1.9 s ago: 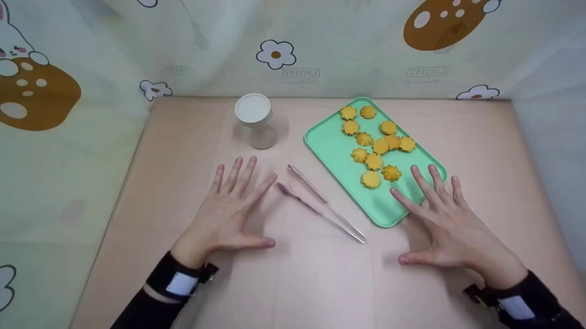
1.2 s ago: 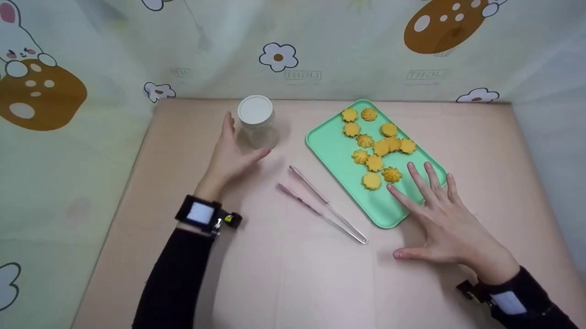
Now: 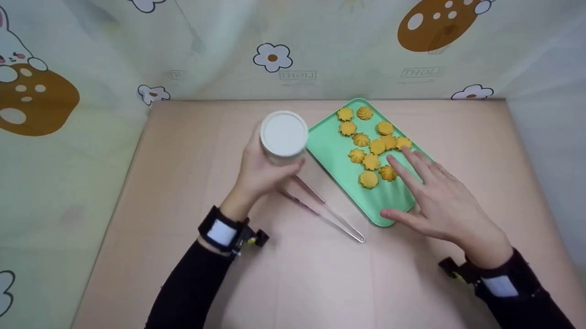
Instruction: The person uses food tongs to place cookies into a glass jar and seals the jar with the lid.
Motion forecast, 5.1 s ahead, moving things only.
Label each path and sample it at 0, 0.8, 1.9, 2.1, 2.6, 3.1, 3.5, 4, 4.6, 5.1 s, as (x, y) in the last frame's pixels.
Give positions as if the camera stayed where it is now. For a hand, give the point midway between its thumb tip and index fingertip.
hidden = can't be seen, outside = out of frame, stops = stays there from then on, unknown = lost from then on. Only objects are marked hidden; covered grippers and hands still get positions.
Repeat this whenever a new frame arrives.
clear glass jar: (284, 154) (328, 193) (331, 193) (333, 195) (334, 202) (330, 197) (330, 191) (329, 193) (329, 197) (328, 190)
white jar lid: (284, 133) (342, 187) (347, 188) (352, 190) (354, 196) (349, 190) (346, 181) (347, 186) (350, 189) (346, 181)
left hand: (288, 141) (338, 189) (342, 195) (346, 199) (349, 202) (344, 197) (334, 188) (339, 193) (341, 198) (334, 188)
right hand: (382, 189) (339, 178) (333, 190) (338, 192) (337, 201) (329, 195) (337, 179) (335, 189) (332, 197) (337, 181)

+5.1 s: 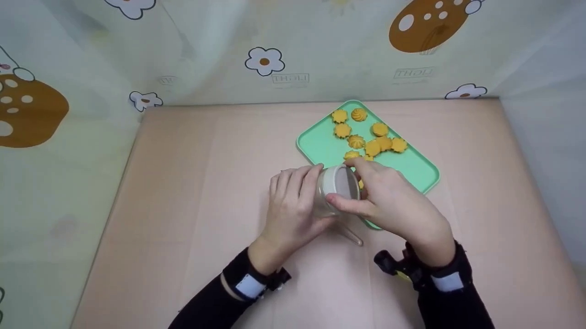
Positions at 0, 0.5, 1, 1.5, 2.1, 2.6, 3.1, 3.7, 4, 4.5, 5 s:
clear glass jar: (323, 194) (323, 201) (322, 201) (322, 197) (324, 203) (323, 190) (324, 189) (321, 187) (317, 183) (291, 164) (282, 159)
white jar lid: (341, 186) (343, 193) (340, 192) (341, 188) (343, 196) (393, 151) (430, 131) stops
left hand: (329, 192) (331, 197) (332, 198) (332, 198) (333, 199) (324, 192) (325, 191) (323, 189) (319, 184) (296, 163) (287, 157)
right hand: (331, 185) (334, 202) (323, 209) (331, 189) (333, 204) (382, 156) (420, 131) (421, 128) (401, 127) (313, 209) (304, 209)

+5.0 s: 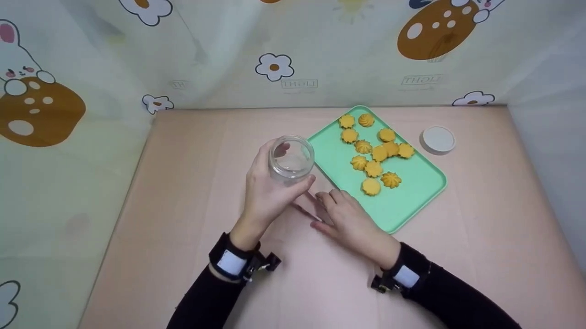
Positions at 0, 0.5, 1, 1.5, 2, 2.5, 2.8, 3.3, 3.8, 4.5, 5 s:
clear glass jar: (290, 163) (278, 158) (304, 175) (312, 185) stops
pink-tipped food tongs: (321, 214) (334, 197) (399, 157) (396, 149) (379, 145) (374, 148) (373, 148) (375, 149) (388, 145) (351, 184) (347, 185)
yellow flower-shaped cookie: (349, 136) (349, 136) (349, 136) (349, 136) (349, 136) (349, 136) (350, 134) (351, 135) (355, 128) (313, 181) (310, 181)
left hand: (295, 161) (285, 154) (309, 174) (319, 187) stops
right hand: (311, 212) (331, 198) (396, 161) (389, 149) (376, 148) (374, 149) (373, 150) (374, 152) (384, 149) (354, 191) (348, 194)

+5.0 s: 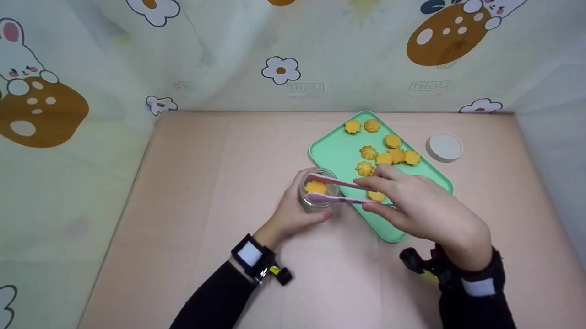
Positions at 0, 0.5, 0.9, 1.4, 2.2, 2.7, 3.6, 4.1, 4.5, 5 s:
pink-tipped food tongs: (356, 193) (356, 192) (360, 190) (402, 164) (422, 166) (417, 168) (416, 172) (387, 167) (366, 182) (363, 188)
yellow flower-shaped cookie: (384, 159) (384, 159) (384, 159) (384, 159) (384, 159) (385, 161) (381, 162) (342, 153) (320, 173) (318, 183)
right hand: (355, 201) (354, 200) (361, 197) (400, 173) (421, 171) (415, 175) (412, 178) (388, 176) (365, 189) (361, 198)

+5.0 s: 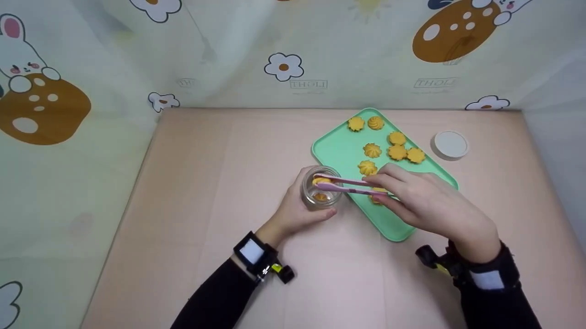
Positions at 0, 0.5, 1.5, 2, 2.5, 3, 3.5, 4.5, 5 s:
pink-tipped food tongs: (366, 187) (366, 188) (389, 159) (402, 155) (405, 161) stops
yellow flower-shaped cookie: (321, 182) (319, 190) (328, 195) stops
right hand: (365, 197) (361, 197) (387, 165) (399, 161) (403, 166) stops

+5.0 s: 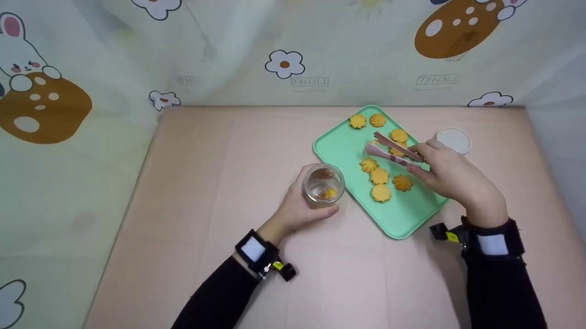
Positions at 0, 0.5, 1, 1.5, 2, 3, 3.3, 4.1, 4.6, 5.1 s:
pink-tipped food tongs: (407, 157) (402, 153) (378, 159) (378, 161) (385, 155) (371, 190) (371, 189) (372, 188) (402, 146) (407, 142)
yellow flower-shaped cookie: (374, 144) (349, 146) (349, 146) (348, 146) (341, 137) (324, 183) (319, 193) stops
right hand: (406, 164) (399, 159) (374, 163) (375, 167) (383, 165) (371, 199) (370, 199) (371, 196) (400, 155) (405, 146)

